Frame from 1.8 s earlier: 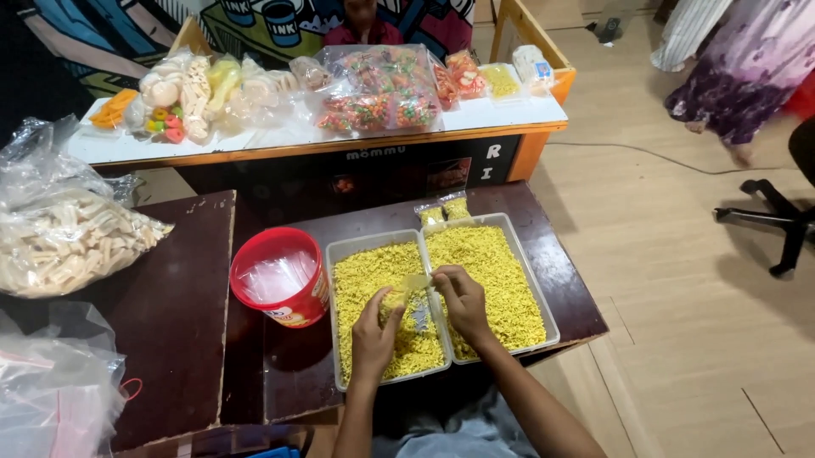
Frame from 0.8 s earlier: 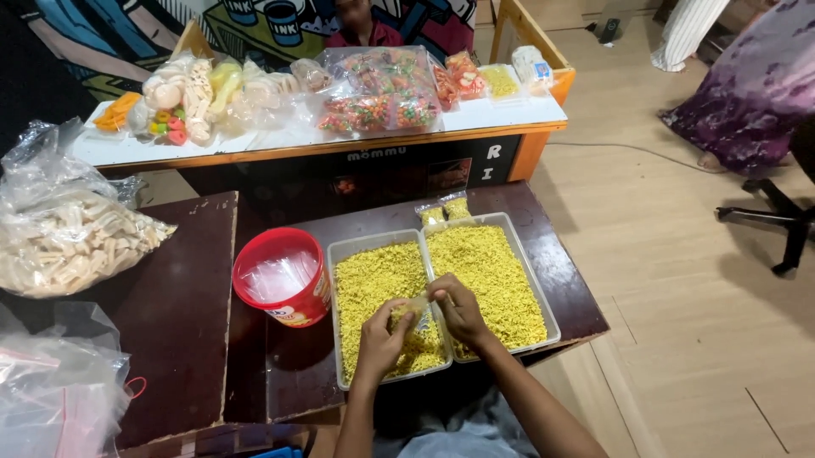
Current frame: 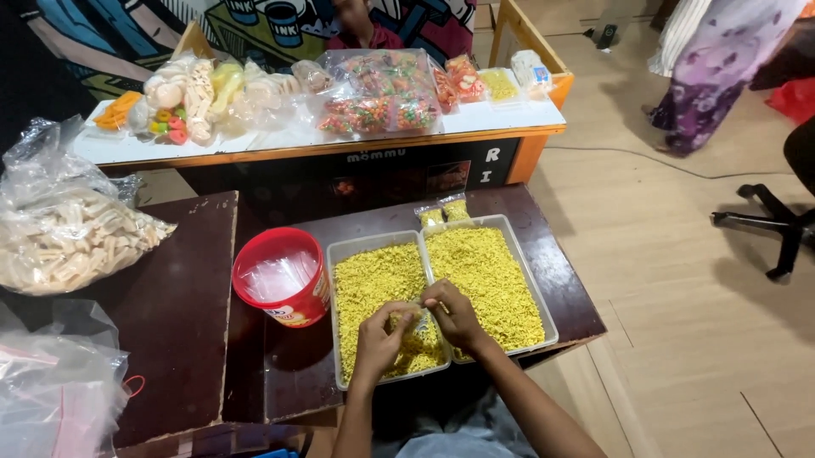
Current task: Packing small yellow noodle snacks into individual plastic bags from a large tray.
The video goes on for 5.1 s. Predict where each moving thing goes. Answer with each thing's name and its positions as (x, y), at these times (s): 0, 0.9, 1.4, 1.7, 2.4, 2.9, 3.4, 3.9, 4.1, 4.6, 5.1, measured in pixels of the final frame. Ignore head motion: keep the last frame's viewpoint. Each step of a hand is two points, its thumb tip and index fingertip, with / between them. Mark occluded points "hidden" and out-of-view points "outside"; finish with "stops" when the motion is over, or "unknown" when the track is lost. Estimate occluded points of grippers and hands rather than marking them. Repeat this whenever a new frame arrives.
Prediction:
left hand: (414, 314)/(418, 311) (397, 307)/(400, 304) (405, 311)/(405, 306) (412, 316)/(400, 291) (417, 320)/(413, 303) (415, 319)/(413, 306) (414, 319)/(415, 306) (416, 323)/(408, 300) (418, 324)/(409, 300) (410, 318)/(404, 300) (407, 314)/(407, 304)
right hand: (427, 301)/(424, 307) (449, 281)/(439, 283) (412, 308)/(410, 303) (418, 301)/(415, 287) (418, 303)/(418, 304) (418, 309)/(406, 307) (422, 306)/(410, 308) (420, 304)/(413, 306) (417, 307)/(411, 307) (412, 314)/(409, 307) (411, 313)/(409, 307)

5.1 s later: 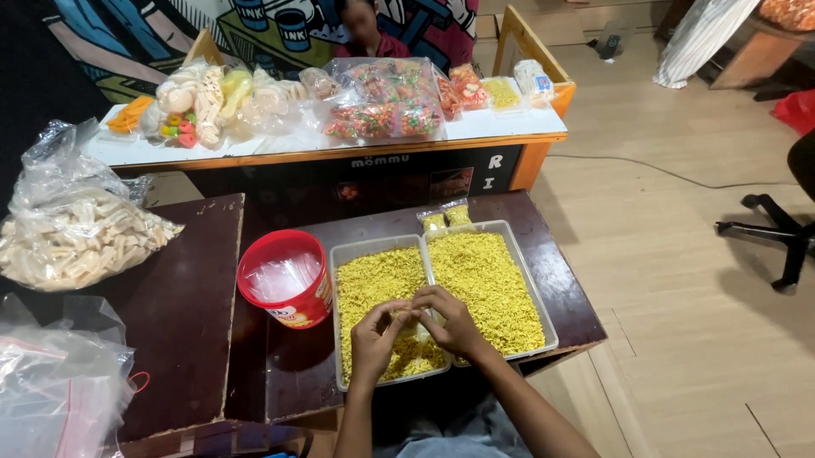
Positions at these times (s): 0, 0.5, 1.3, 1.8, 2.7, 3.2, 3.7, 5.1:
left hand: (408, 316)/(408, 305) (404, 314)/(402, 309) (403, 312)/(400, 303) (405, 316)/(403, 306) (403, 314)/(401, 309) (403, 321)/(403, 308) (397, 335)/(398, 316) (393, 320)/(395, 315)

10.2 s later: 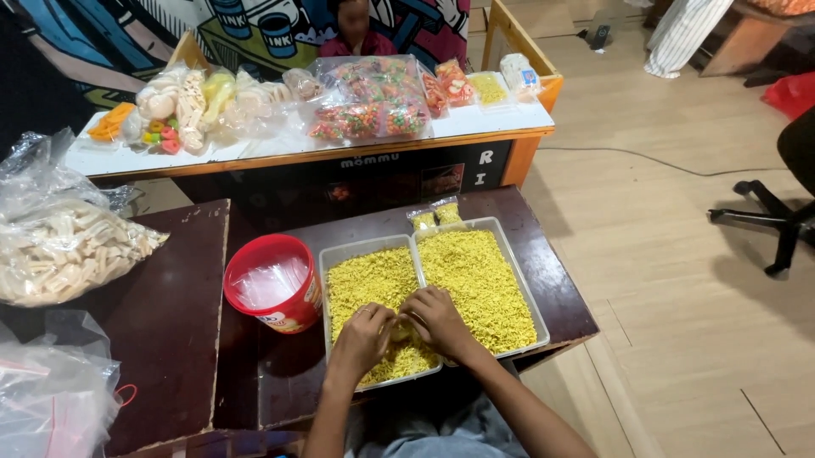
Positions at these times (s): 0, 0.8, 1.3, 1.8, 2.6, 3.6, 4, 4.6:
small clear bag of yellow noodles: (401, 331) (399, 330) (396, 329) (397, 330) (367, 316) (382, 321) (381, 326) (372, 322)
left hand: (393, 329)/(393, 318) (395, 329)/(396, 318) (386, 325)/(384, 324) (383, 324)/(383, 318) (378, 325)/(374, 306) (396, 335)/(387, 319) (393, 334)/(391, 327) (382, 330)/(375, 316)
right hand: (401, 322)/(400, 314) (402, 320)/(403, 317) (400, 319)/(406, 312) (401, 313)/(411, 313) (410, 312)/(405, 313) (408, 300)/(410, 296) (407, 294)/(407, 297) (424, 281)/(423, 286)

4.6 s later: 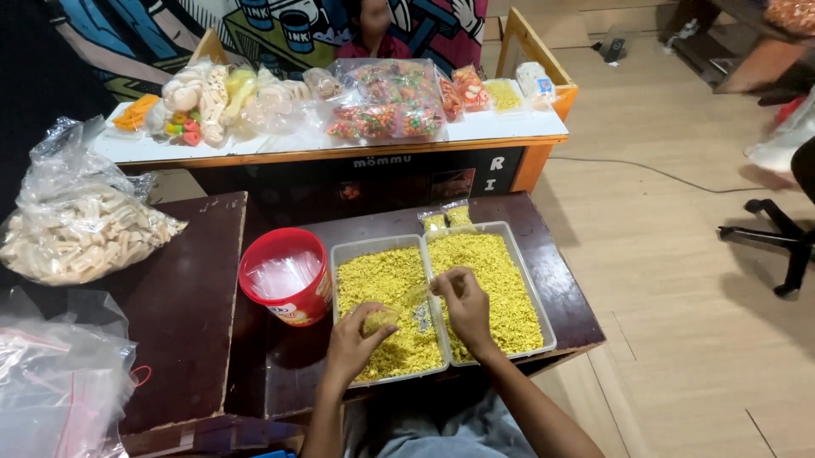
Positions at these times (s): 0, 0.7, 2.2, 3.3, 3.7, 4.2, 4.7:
small clear bag of yellow noodles: (385, 318) (398, 318) (402, 327) (405, 329) (406, 332) (411, 332) (413, 326)
left hand: (394, 326)/(387, 312) (403, 327)/(400, 305) (395, 324)/(394, 316) stops
right hand: (438, 280)/(436, 285) (417, 311)/(414, 305) (412, 318)/(414, 312) (410, 318)/(409, 314) (408, 321)/(409, 316) (414, 319)/(415, 316) (425, 310)/(433, 312)

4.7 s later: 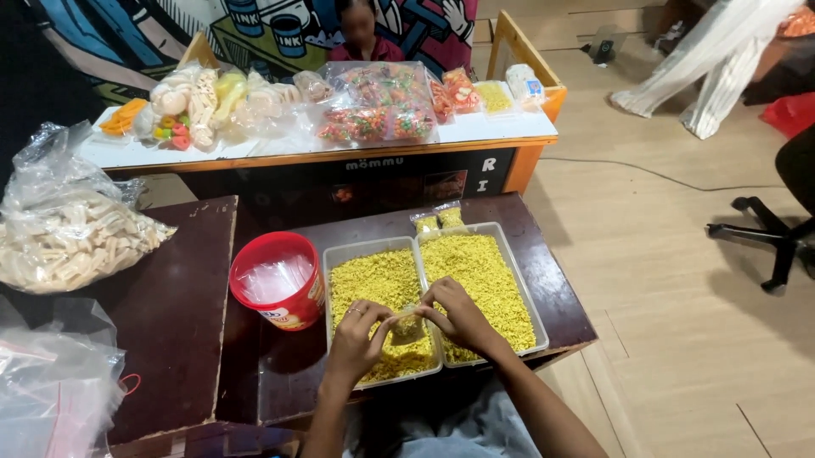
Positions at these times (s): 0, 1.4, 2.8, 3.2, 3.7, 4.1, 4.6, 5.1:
small clear bag of yellow noodles: (406, 327) (482, 202) (470, 214) stops
small empty clear plastic bag: hidden hidden hidden (293, 271) (302, 287) (406, 313) stops
left hand: (395, 321)/(393, 316) (402, 317)/(394, 320) (296, 274)/(291, 263) (295, 278)/(289, 257) (295, 285)/(296, 288) (411, 326)/(406, 328) (389, 310)/(385, 293) (419, 337)/(402, 292)
right hand: (417, 310)/(426, 312) (482, 200)/(488, 215) (396, 333)/(396, 324) (400, 325)/(403, 320) (402, 323)/(402, 317) (414, 321)/(408, 313) (414, 313)/(410, 308) (408, 315)/(413, 316)

